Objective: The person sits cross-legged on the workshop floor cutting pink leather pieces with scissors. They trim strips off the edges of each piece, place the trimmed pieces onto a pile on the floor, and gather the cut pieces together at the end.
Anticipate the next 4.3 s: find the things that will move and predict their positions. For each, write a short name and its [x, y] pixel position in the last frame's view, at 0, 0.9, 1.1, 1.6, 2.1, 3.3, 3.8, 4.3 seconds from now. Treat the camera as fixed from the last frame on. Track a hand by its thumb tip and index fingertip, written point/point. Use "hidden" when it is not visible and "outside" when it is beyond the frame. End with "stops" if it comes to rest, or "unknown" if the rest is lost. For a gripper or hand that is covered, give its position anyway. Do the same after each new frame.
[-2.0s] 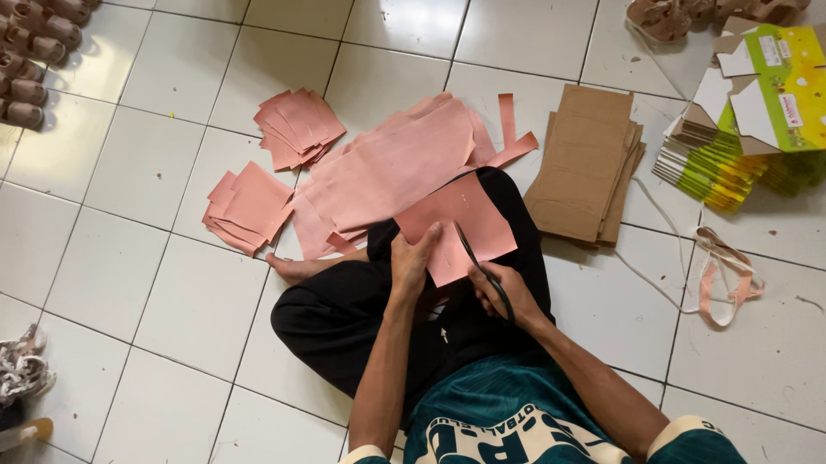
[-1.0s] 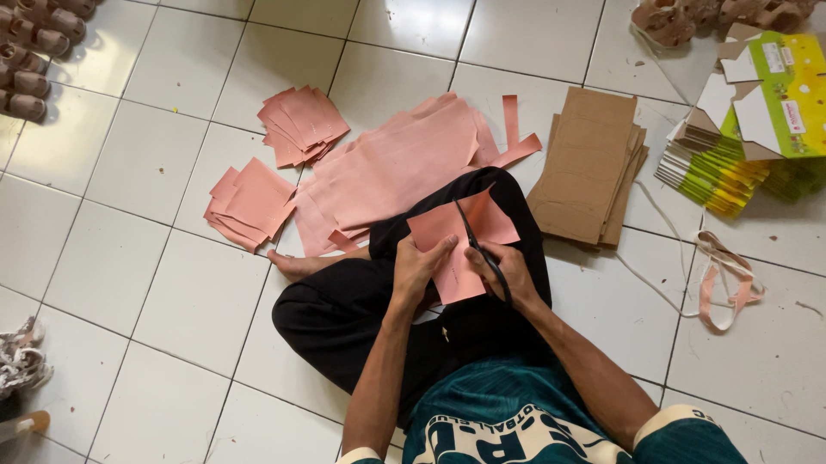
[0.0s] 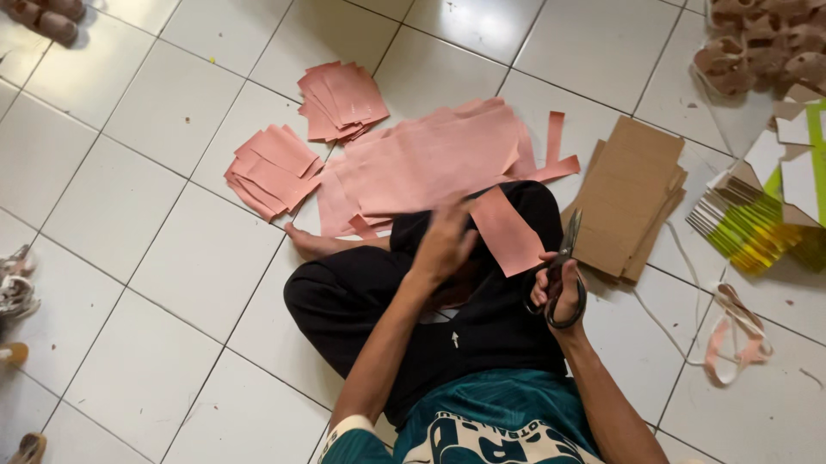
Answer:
black scissors: [563, 272] [547, 264] [547, 264] [542, 264] [468, 201] [665, 140] [565, 282] [513, 321]
small pink leather piece: [507, 231] [323, 71] [345, 93] stops
long pink leather sheet: [432, 160] [432, 160] [432, 160] [432, 159] [434, 161] [556, 219] [512, 241] [498, 214]
left hand: [467, 230]/[471, 205] [319, 75]/[310, 72] [332, 115]/[310, 113] [377, 176]/[361, 160] [400, 180]/[394, 175] [469, 205]/[475, 197] [487, 242]/[487, 236] [469, 235]/[464, 221]
right hand: [574, 261]/[541, 257] [547, 252]/[527, 252] [545, 252]/[527, 254] [531, 255]/[521, 256] [451, 204]/[453, 204] [645, 163]/[653, 151] [542, 282]/[546, 280] [506, 319]/[497, 330]

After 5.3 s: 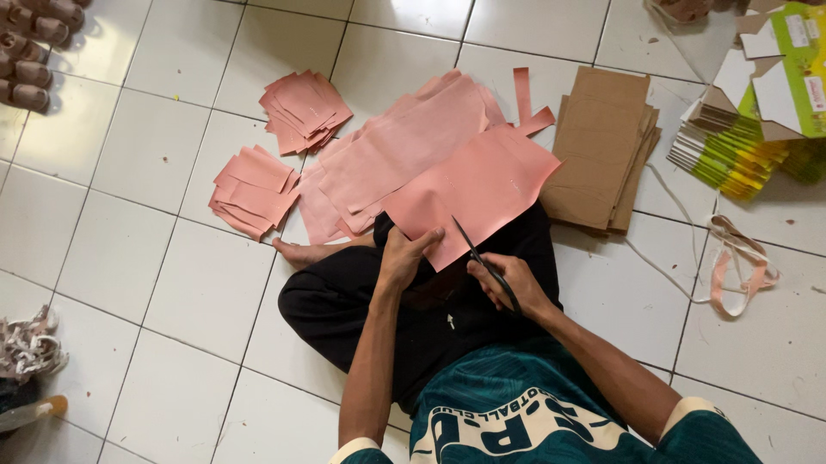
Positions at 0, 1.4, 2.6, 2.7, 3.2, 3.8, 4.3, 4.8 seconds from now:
black scissors: [485, 264] [462, 238] [492, 200] [496, 201] [511, 290] [493, 272] [486, 265] [479, 257]
long pink leather sheet: [472, 193] [464, 193] [485, 179] [487, 181] [457, 190] [460, 196] [460, 199] [458, 206]
left hand: [440, 229]/[437, 221] [434, 237]/[432, 232] [462, 232]/[468, 234] [473, 221]/[481, 221] [438, 215]/[435, 203] [442, 224]/[437, 208] [438, 223]/[437, 213] [436, 224]/[434, 218]
right hand: [469, 264]/[480, 283] [443, 240]/[454, 252] [499, 191]/[472, 201] [501, 194]/[477, 202] [493, 289]/[496, 299] [477, 274]/[481, 283] [470, 268]/[479, 282] [463, 262]/[474, 274]

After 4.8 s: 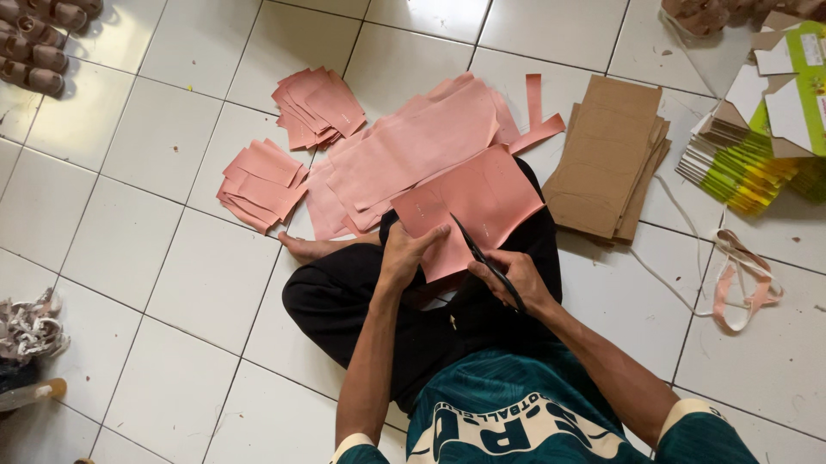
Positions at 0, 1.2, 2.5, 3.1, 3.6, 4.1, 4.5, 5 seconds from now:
black scissors: [485, 260] [471, 217] [485, 210] [550, 201] [539, 195] [510, 247] [485, 244] [482, 241]
long pink leather sheet: [467, 209] [492, 190] [484, 200] [490, 199] [455, 190] [414, 150] [420, 160] [420, 163]
small pink leather piece: hidden [440, 263] [263, 200] stops
left hand: [444, 226]/[443, 220] [443, 242]/[436, 226] [383, 213]/[389, 208] [477, 216]/[474, 207] [456, 218]/[459, 210] [424, 179]/[421, 170] [423, 186]/[421, 180] [425, 188]/[425, 186]
right hand: [469, 265]/[479, 277] [451, 234]/[459, 223] [467, 229]/[475, 219] [526, 209]/[544, 198] [502, 209]/[516, 194] [497, 252]/[494, 247] [467, 252]/[465, 239] [465, 253]/[468, 245]

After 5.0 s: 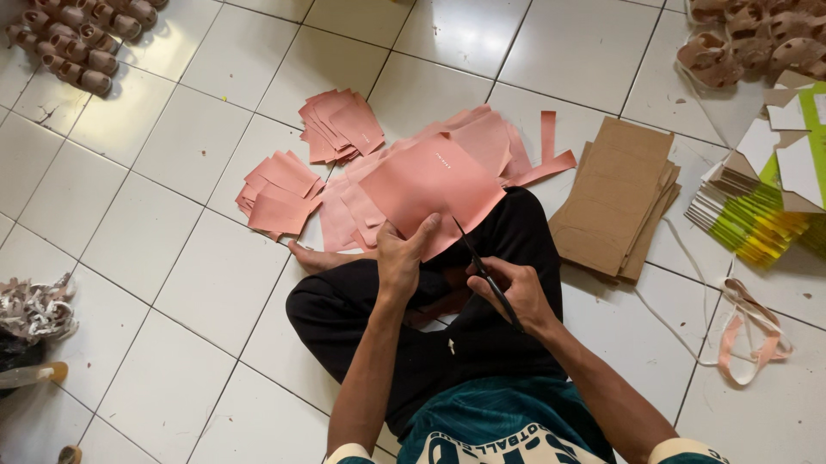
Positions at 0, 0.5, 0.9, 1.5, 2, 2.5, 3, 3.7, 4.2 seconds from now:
black scissors: [485, 272] [488, 271] [488, 272] [488, 269] [490, 266] [502, 264] [509, 250] [506, 250] [497, 250]
long pink leather sheet: [432, 192] [443, 199] [434, 201] [436, 214] [447, 224] [461, 255] [422, 247] [368, 116] [368, 116]
small pink leather piece: hidden hidden hidden hidden hidden hidden [452, 221] [453, 224] [286, 175]
left hand: [434, 216]/[435, 214] [445, 225]/[445, 226] [438, 213]/[436, 206] [439, 212]/[440, 211] [450, 220]/[449, 218] [472, 240]/[470, 238] [417, 225]/[419, 223] [443, 216]/[425, 198] [289, 184]/[284, 182]
right hand: [468, 282]/[471, 274] [470, 280]/[471, 272] [472, 281]/[475, 281] [472, 278]/[473, 277] [475, 276]/[476, 275] [485, 270]/[483, 268] [504, 244]/[495, 254] [500, 255]/[494, 257] [495, 251]/[492, 254]

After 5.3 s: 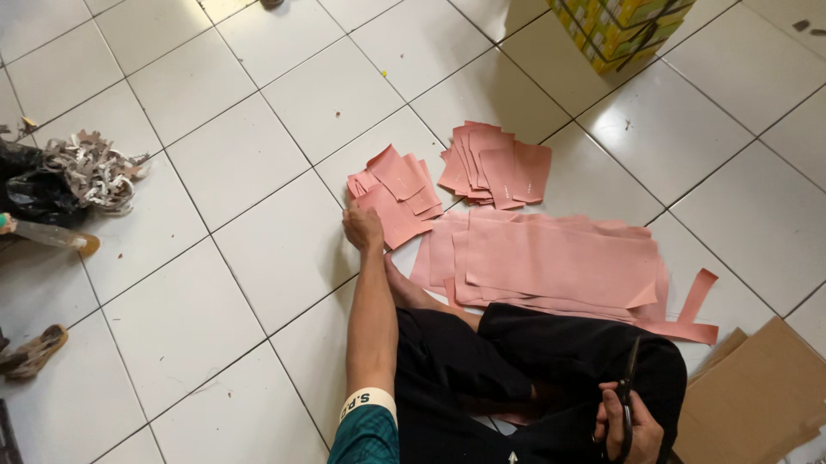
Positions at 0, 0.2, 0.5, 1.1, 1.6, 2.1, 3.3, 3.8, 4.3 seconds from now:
black scissors: [625, 400] [625, 400] [623, 392] [619, 387] [526, 380] [499, 416] stops
small pink leather piece: [395, 173] [395, 173] [387, 170] [402, 173] [426, 161] [539, 260] [503, 261] [511, 269] [570, 278]
stack of cut pink leather pieces: [395, 197] [395, 197] [395, 197] [398, 195] [412, 187] [502, 276] [497, 280] [488, 273] [484, 267]
left hand: [369, 205]/[354, 195] [363, 196]/[359, 195] [365, 154]/[362, 159] [394, 200]/[350, 202] [409, 199]/[406, 186] [469, 277]/[470, 267] [488, 290]/[489, 277] [486, 286]/[488, 282] [479, 277]/[479, 264]
right hand: [607, 390]/[601, 390] [605, 390]/[600, 387] [601, 391]/[597, 389] [599, 389]/[596, 389] [516, 397]/[535, 361] [561, 284]/[561, 281] [512, 304]/[540, 294] [509, 297]/[542, 276] [559, 291]/[550, 284]

